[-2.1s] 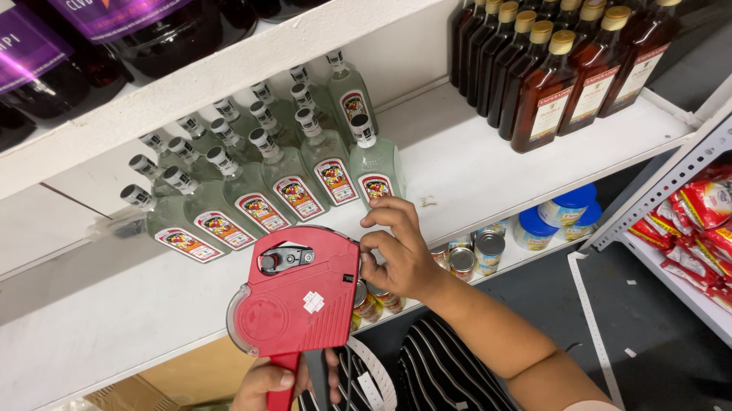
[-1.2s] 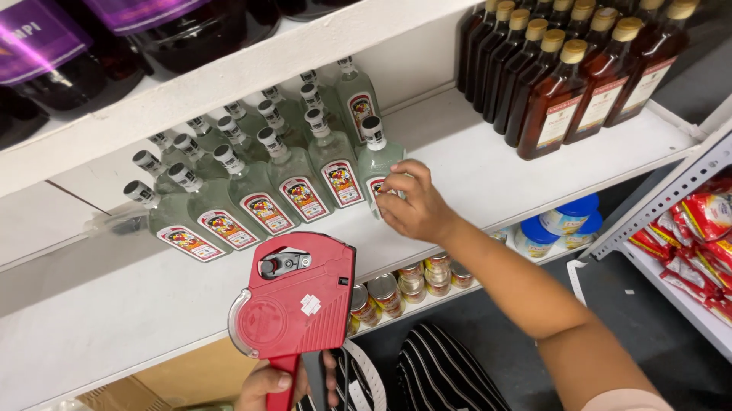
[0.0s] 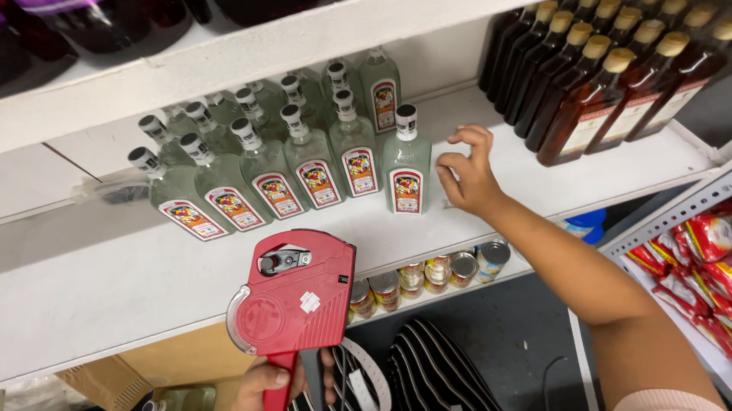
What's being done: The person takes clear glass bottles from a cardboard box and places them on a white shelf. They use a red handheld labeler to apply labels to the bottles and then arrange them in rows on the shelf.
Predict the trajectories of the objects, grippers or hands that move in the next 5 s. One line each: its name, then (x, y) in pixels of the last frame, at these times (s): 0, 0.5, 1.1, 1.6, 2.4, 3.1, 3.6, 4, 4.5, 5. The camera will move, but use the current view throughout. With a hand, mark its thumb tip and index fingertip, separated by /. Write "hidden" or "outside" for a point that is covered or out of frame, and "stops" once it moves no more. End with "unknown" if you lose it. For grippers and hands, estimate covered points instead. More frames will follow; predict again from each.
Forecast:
red handheld labeler: (295, 299) (310, 298) (306, 298) (305, 301) (305, 299) (302, 303) (301, 300) stops
clear glass bottle: (406, 171) (406, 171) (406, 171) (406, 171) (406, 171) (406, 171) (412, 168) (411, 167) (412, 165) (401, 122)
right hand: (440, 174)/(437, 172) (444, 242)/(441, 236) (443, 235)/(439, 229) (444, 238)/(442, 233) (427, 205)/(428, 205) (413, 188)/(416, 177) (412, 177)/(432, 127) (407, 195)/(429, 127) (406, 199)/(430, 141) (398, 154)/(414, 99)

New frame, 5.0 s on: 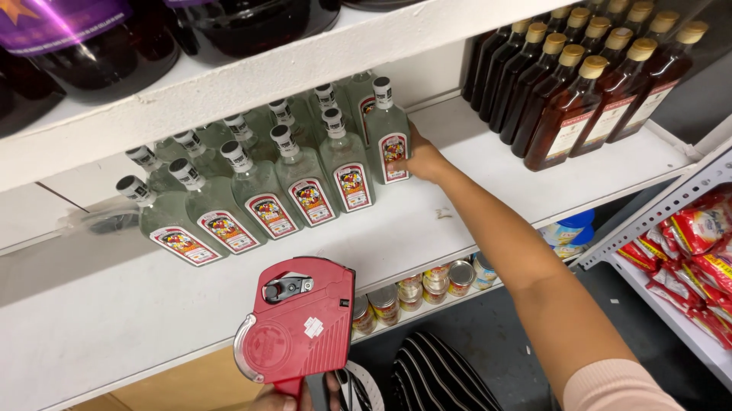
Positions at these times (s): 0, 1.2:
red handheld labeler: (300, 324) (317, 326)
left hand: (288, 405)/(327, 361) (327, 409)/(349, 366)
right hand: (388, 170)/(400, 116) (365, 264)/(364, 233)

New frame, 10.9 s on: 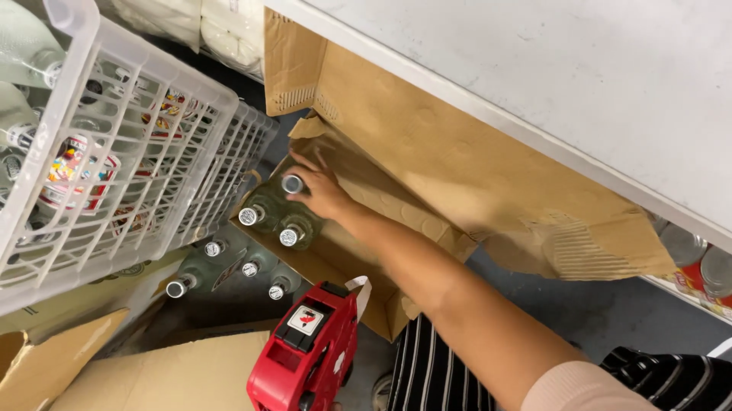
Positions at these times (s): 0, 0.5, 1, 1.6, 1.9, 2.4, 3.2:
clear glass bottle: (300, 186) (453, 273) outside outside outside outside outside
right hand: (289, 201)/(288, 177) (456, 256)/(453, 237) outside/(723, 331) outside outside outside outside

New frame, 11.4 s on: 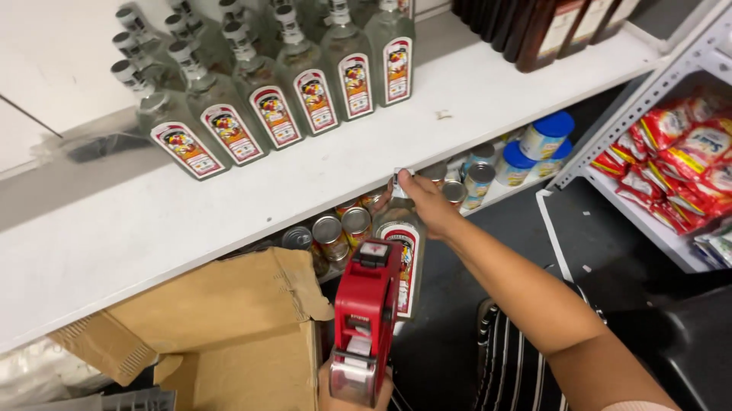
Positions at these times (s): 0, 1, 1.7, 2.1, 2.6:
red handheld labeler: (366, 320) (384, 317) (375, 297) (374, 293) (387, 286)
clear glass bottle: (400, 249) (413, 250) (424, 258) (430, 256) (419, 252)
left hand: (391, 410)/(370, 386) (397, 380)/(395, 342) (397, 364)/(391, 331) (398, 361)/(393, 328) (415, 356)/(403, 323)
right hand: (403, 172)/(384, 194) (422, 166)/(401, 190) (420, 176)/(394, 187) (421, 182)/(400, 192) (431, 163)/(404, 184)

